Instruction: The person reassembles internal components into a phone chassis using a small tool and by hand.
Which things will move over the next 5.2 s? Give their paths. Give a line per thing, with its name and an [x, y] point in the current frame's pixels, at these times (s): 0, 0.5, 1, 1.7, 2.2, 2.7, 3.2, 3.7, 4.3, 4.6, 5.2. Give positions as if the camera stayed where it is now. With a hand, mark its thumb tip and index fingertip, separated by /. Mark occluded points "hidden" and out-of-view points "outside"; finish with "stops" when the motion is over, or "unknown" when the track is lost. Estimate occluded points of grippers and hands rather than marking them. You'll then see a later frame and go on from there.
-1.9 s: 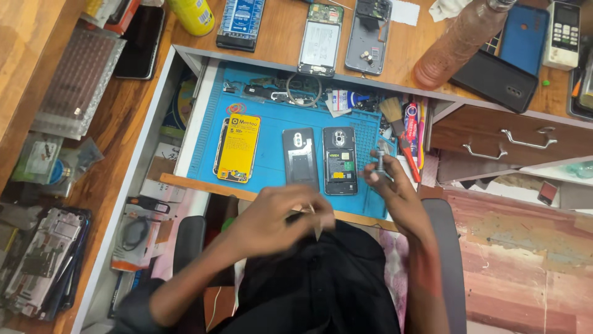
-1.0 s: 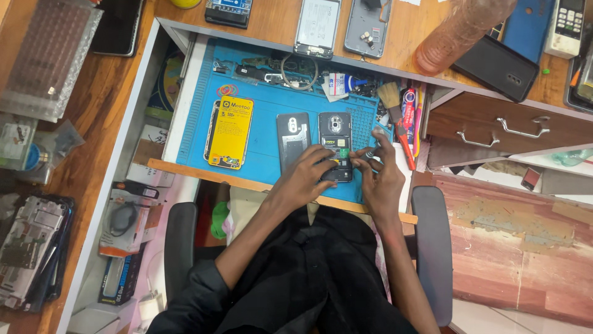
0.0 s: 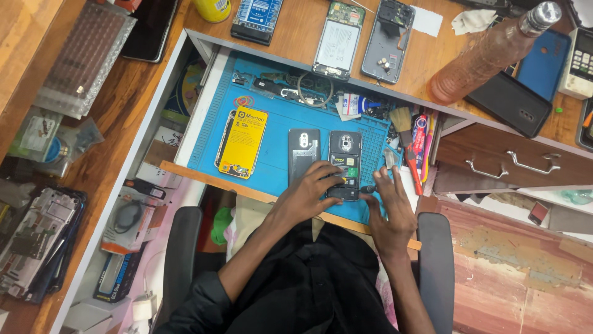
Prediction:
small silver precision screwdriver: [372, 188] [370, 186] [378, 179] [380, 144] [379, 140] [369, 143] [367, 145] [375, 140] [368, 132] [360, 136] [355, 136]
left hand: [340, 205]/[342, 182] [337, 203]/[339, 180] [325, 185]/[329, 179] [327, 176]/[322, 161] [328, 171]/[323, 149] [330, 175]/[324, 150] [329, 174]/[328, 155] [349, 163]/[348, 147] [310, 163]/[306, 157] [306, 171]/[301, 165] [288, 149]/[288, 143]
right hand: [380, 194]/[378, 173] [376, 192]/[374, 169] [372, 181]/[404, 159] [376, 145]/[403, 123] [376, 146]/[391, 121] [383, 148]/[374, 122] [379, 152]/[370, 127] [374, 147]/[390, 119] [365, 139]/[380, 107] [357, 143]/[364, 117] [371, 149]/[355, 122]

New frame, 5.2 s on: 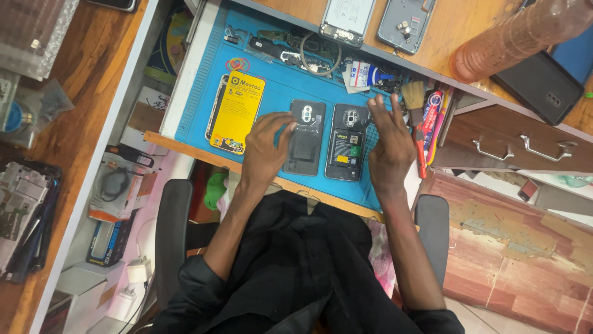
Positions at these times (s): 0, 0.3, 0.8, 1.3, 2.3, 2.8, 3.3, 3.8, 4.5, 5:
small silver precision screwdriver: [370, 117] [367, 118] [371, 121] [362, 113] [352, 120] [351, 118] [381, 111] [392, 110] [380, 115] [379, 116]
left hand: [293, 126]/[293, 120] [302, 132]/[301, 126] [343, 139]/[340, 126] [304, 143]/[300, 140] [303, 139]/[299, 135] [331, 137]/[327, 123] [322, 127]/[320, 120] [300, 145]/[296, 139] [336, 146]/[339, 134] [337, 145]/[339, 133]
right hand: [385, 131]/[372, 101] [378, 133]/[367, 103] [368, 126]/[392, 96] [360, 119]/[383, 84] [364, 127]/[350, 104] [359, 129]/[354, 97] [377, 116]/[409, 86] [387, 115]/[421, 86] [392, 125]/[387, 93] [395, 129]/[387, 95]

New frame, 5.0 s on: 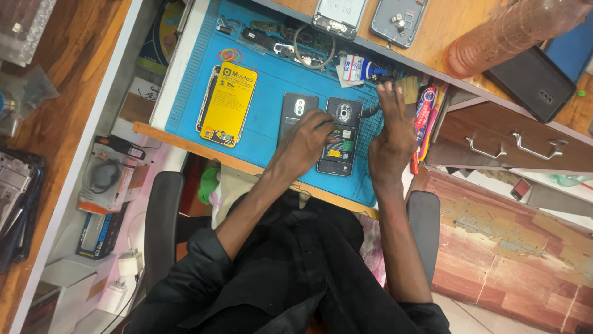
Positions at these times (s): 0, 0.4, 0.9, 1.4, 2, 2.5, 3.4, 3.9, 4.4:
small silver precision screwdriver: [374, 109] [377, 104] [386, 99] [371, 98] [374, 94] [378, 97] [365, 104] [377, 95] [365, 97]
left hand: [331, 139]/[333, 127] [333, 138]/[335, 125] [326, 127]/[329, 120] [325, 128]/[324, 123] [303, 133]/[295, 127] [325, 152]/[321, 129] [335, 125]/[331, 116] [302, 133]/[297, 128] [301, 134]/[296, 129]
right hand: [390, 123]/[382, 88] [376, 112]/[391, 83] [380, 101]/[416, 73] [366, 101]/[396, 68] [371, 97]/[381, 72] [395, 107]/[387, 74] [362, 107]/[390, 74] [375, 100]/[399, 67] [365, 102]/[371, 78]

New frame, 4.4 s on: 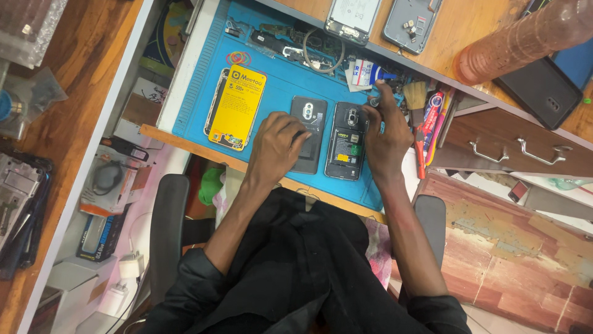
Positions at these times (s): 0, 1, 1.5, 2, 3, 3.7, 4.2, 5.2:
small silver precision screwdriver: [373, 101] [376, 105] [375, 108] [383, 97] [362, 101] [365, 100] [381, 103] [364, 110]
left hand: [307, 136]/[303, 131] [314, 130]/[310, 127] [335, 126]/[331, 123] [304, 137]/[301, 132] [304, 134]/[300, 129] [316, 132]/[310, 122] [306, 133]/[302, 129] [299, 135]/[296, 130]
right hand: [373, 106]/[381, 81] [384, 113]/[383, 83] [371, 111]/[402, 81] [379, 101]/[403, 70] [370, 107]/[365, 80] [364, 106]/[382, 73] [379, 109]/[402, 77] [381, 116]/[368, 87]

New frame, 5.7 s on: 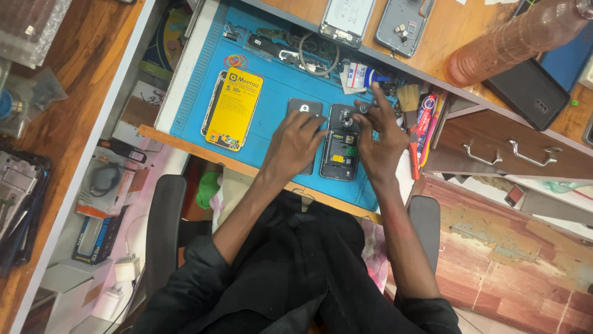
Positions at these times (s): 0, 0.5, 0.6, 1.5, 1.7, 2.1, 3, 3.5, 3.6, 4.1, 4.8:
small silver precision screwdriver: [362, 109] [355, 110] [354, 111] [357, 105] [351, 105] [342, 105] [348, 105] [357, 96] [355, 95] [347, 100] [351, 97]
left hand: [324, 133]/[322, 120] [305, 137]/[301, 133] [300, 140]/[296, 136] [297, 137]/[293, 132] [296, 137]/[292, 132] [295, 136]/[291, 131] [324, 124]/[318, 115] [303, 138]/[295, 135] [301, 140]/[293, 136] [301, 137]/[293, 133] [311, 128]/[311, 116]
right hand: [359, 115]/[375, 83] [354, 117]/[370, 82] [354, 119]/[367, 83] [359, 112]/[376, 78] [353, 111]/[363, 78] [345, 102]/[339, 88] [346, 112]/[361, 78] [354, 99]/[374, 63] [353, 100]/[370, 64] [364, 106]/[350, 79] [349, 107]/[360, 72]

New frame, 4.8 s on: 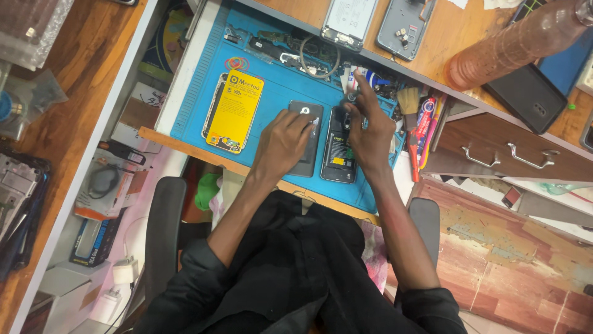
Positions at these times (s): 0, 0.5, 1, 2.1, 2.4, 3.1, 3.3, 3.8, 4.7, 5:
small silver precision screwdriver: [351, 98] [391, 104] [394, 127] [376, 151] [374, 152] [375, 151] [374, 150] [374, 151] [363, 178] [357, 177]
black motherboard cover plate with camera cutout: [342, 121] [342, 121] [342, 121] hidden hidden [312, 102] [309, 115] stops
left hand: [312, 129]/[311, 117] [311, 132]/[308, 128] [329, 134]/[328, 120] [342, 133]/[352, 127] [348, 122]/[351, 119] [294, 114]/[308, 97] [298, 120]/[304, 113] [301, 129]/[302, 109] [299, 132]/[301, 99] [299, 130]/[302, 99]
right hand: [349, 108]/[360, 73] [384, 107]/[420, 81] [386, 131]/[418, 109] [369, 153]/[395, 130] [368, 154]/[395, 131] [370, 151]/[395, 130] [368, 150]/[394, 129] [370, 150]/[395, 129] [341, 183]/[371, 150] [335, 185]/[364, 147]

